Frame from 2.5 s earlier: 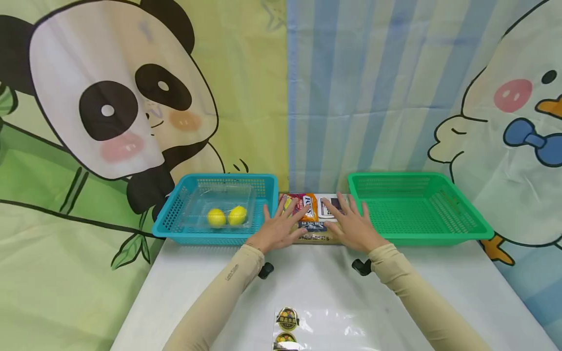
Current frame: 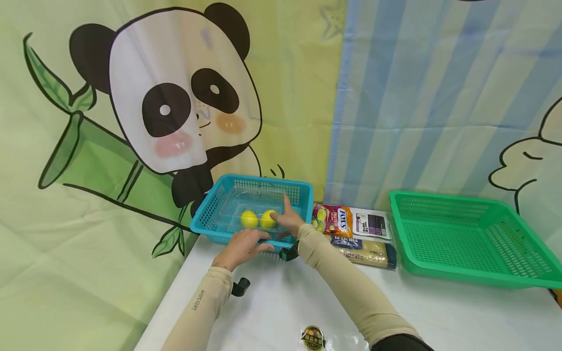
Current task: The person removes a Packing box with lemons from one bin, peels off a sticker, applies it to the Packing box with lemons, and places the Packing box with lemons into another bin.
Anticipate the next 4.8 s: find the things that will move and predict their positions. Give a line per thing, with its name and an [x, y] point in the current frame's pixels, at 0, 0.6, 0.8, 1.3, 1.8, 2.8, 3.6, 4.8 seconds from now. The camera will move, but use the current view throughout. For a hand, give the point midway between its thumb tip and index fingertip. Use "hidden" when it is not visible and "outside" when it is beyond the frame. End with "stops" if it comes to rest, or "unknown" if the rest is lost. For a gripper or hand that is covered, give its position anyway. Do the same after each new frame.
clear plastic box with two lemons: [251, 212] [254, 212] [255, 212] [255, 200] [278, 186] [349, 217] [353, 268] [351, 280]
right hand: [275, 203] [279, 206] [281, 205] [286, 192] [312, 183] [391, 215] [401, 272] [399, 288]

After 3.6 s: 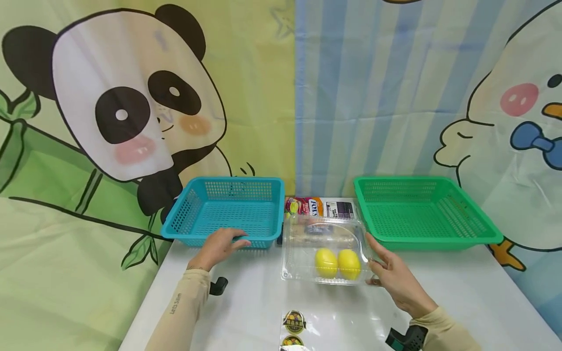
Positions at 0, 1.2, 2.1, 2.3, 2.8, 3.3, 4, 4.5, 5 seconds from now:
clear plastic box with two lemons: [326, 251] [326, 263] stops
round black and gold sticker: [294, 322] [294, 322] [294, 322] [294, 322] [294, 322] [298, 323] [304, 325] [304, 320] [319, 307]
transparent sticker backing sheet: [332, 331] [332, 331] [332, 331] [332, 331] [333, 339] [336, 340] [342, 338] [342, 339] [333, 337]
left hand: [246, 241] [247, 240] [274, 296] [281, 304] [287, 305] [292, 307] [297, 308] [296, 310] [286, 319]
right hand: [367, 247] [367, 262] [349, 267] [324, 298] [313, 321] [306, 319] [292, 328] [301, 323] [322, 304]

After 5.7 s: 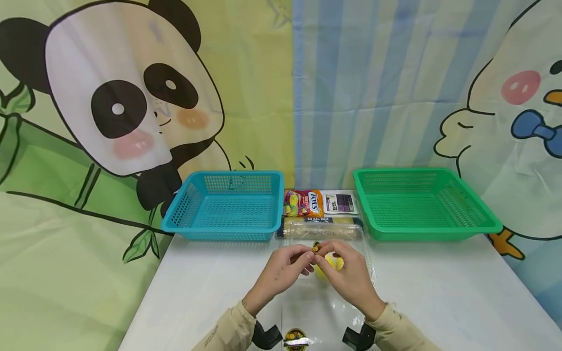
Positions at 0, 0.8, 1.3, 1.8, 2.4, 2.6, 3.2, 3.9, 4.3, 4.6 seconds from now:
round black and gold sticker: [317, 249] [321, 243] [327, 239] [328, 243] stops
left hand: [315, 256] [312, 244] [317, 242] [315, 246] [315, 248] [314, 248] [325, 247] [318, 251] [316, 250] [303, 239]
right hand: [316, 260] [328, 245] [334, 242] [337, 247] [336, 247] [337, 246] [328, 249] [331, 257] [333, 256] [349, 241]

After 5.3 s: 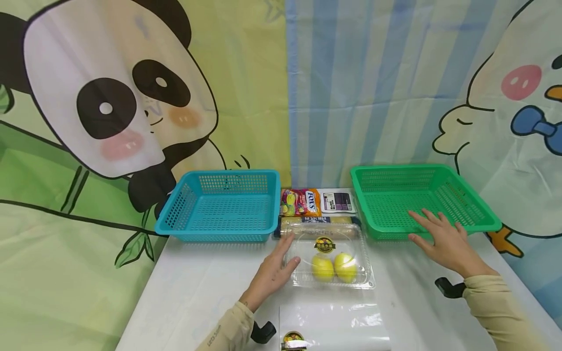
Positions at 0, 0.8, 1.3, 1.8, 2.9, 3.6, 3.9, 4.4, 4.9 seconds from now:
clear plastic box with two lemons: [327, 256] [327, 256] [328, 256] [332, 255] [361, 197] [395, 182] [410, 182] [423, 189] [421, 198]
round black and gold sticker: [325, 245] [324, 245] [323, 245] [325, 243] [353, 186] [388, 171] [403, 171] [419, 178] [418, 188]
left hand: [294, 245] [291, 249] [289, 251] [289, 251] [315, 195] [351, 178] [367, 178] [384, 186] [387, 194]

